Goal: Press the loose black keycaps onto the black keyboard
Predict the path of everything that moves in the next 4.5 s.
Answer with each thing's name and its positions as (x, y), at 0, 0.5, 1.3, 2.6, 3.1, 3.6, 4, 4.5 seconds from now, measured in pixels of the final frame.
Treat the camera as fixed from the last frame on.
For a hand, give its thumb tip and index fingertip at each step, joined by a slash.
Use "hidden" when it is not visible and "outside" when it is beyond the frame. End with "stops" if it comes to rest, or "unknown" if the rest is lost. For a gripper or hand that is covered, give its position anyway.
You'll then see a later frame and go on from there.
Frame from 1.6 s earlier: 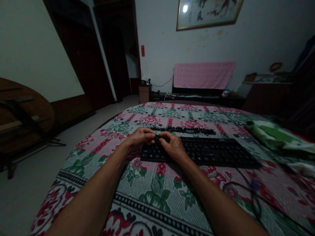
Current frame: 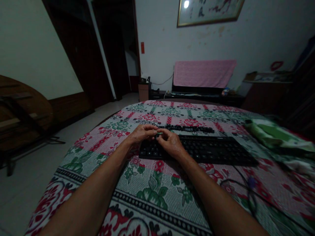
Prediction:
black keycap: (157, 134) (158, 133) (156, 137) (149, 135) (149, 137) (147, 140) stops
left hand: (157, 133)/(159, 130) (156, 134)/(157, 132) (154, 137)/(156, 137) (148, 138)/(150, 138) (145, 141)/(147, 142) (143, 142)/(146, 142) stops
right hand: (159, 137)/(156, 132) (160, 134)/(157, 132) (159, 139)/(154, 135) (153, 136)/(150, 133) (156, 140)/(150, 138) (153, 143)/(147, 141) stops

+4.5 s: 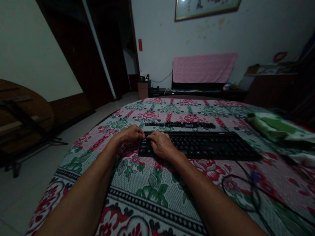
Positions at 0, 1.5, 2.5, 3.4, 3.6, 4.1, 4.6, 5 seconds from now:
black keycap: hidden (144, 124) (144, 124) (144, 124) (144, 124) (146, 124) (143, 128) (144, 131)
left hand: (143, 138)/(143, 141) (144, 139)/(142, 138) (142, 135)/(143, 131) (141, 127)/(142, 125) (144, 125)/(145, 121) (145, 126)/(147, 123) (143, 130)/(145, 129) (143, 135)/(146, 134)
right hand: (152, 141)/(147, 139) (172, 137)/(167, 134) (183, 155)/(183, 143) (171, 142)/(170, 137) stops

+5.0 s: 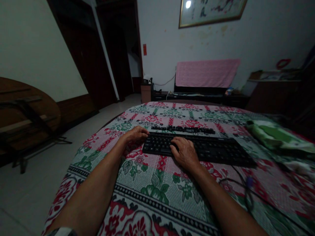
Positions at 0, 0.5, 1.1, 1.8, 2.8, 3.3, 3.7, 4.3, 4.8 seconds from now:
right hand: (172, 146)/(171, 143) (172, 146)/(171, 143) (164, 145)/(163, 140) (155, 150)/(156, 141) (167, 141)/(165, 140) stops

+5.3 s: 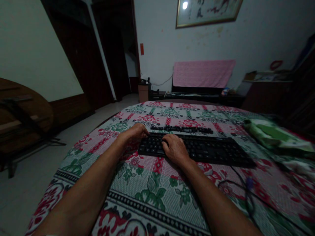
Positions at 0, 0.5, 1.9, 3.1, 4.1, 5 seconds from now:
black keycap: (152, 128) (152, 128) (152, 128) (152, 127) (150, 136) (151, 136)
left hand: (145, 137)/(149, 136) (148, 135)/(150, 136) (149, 135)/(148, 136) (151, 130)/(152, 127) (149, 138)/(152, 137) (150, 139)/(153, 137)
right hand: (164, 142)/(162, 140) (164, 142)/(162, 140) (164, 142)/(162, 141) (164, 142)/(163, 141) (164, 142)/(162, 141) (156, 141)/(152, 136)

